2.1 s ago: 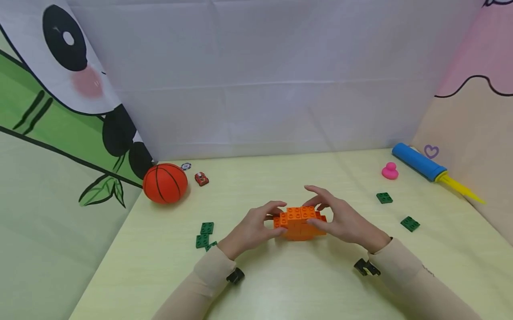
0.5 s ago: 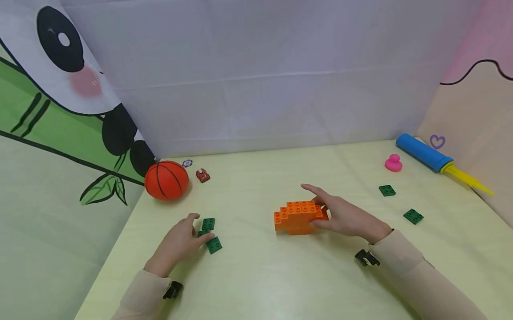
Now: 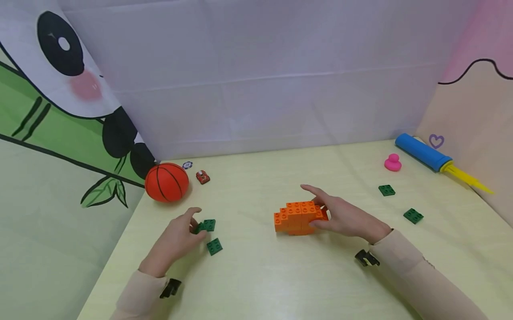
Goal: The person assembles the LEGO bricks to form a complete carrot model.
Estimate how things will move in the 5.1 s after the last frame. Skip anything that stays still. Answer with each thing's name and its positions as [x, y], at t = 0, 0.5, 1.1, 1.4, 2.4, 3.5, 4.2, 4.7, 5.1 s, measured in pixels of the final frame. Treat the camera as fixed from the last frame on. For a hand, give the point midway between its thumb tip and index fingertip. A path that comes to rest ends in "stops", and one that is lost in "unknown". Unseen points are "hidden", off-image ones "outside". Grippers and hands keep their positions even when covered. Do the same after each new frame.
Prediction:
green square LEGO brick: [200, 228] [281, 207] [285, 207] stops
green square LEGO brick: [209, 225] [209, 225] [209, 225] [209, 225] [216, 221] [301, 206] stops
left hand: [200, 220] [273, 203] [283, 202] [277, 201] [215, 213] [294, 202] [287, 203] stops
right hand: [299, 205] [298, 205] [297, 205] [298, 205] [297, 204] [300, 205] [299, 205] [364, 199] [391, 208]

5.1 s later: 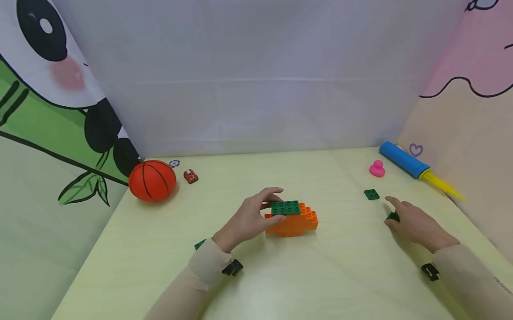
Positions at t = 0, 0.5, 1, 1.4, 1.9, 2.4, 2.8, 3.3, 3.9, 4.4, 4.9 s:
green square LEGO brick: [199, 244] [199, 244] [199, 244] [199, 244] [199, 244] [199, 244] [199, 244] [199, 244] [199, 244] [212, 235] [270, 204]
green square LEGO brick: [393, 217] [331, 202] [305, 206] stops
green square LEGO brick: [371, 194] [371, 194] [371, 194] [371, 194] [370, 195] [378, 200] [334, 195] [314, 204] stops
left hand: [277, 204] [278, 204] [278, 204] [278, 204] [277, 204] [277, 204] [277, 204] [278, 204] [231, 226] [218, 230] [269, 201]
right hand: [375, 211] [319, 194] [295, 197] [299, 194] [354, 194] [359, 197] [322, 191] [300, 198] stops

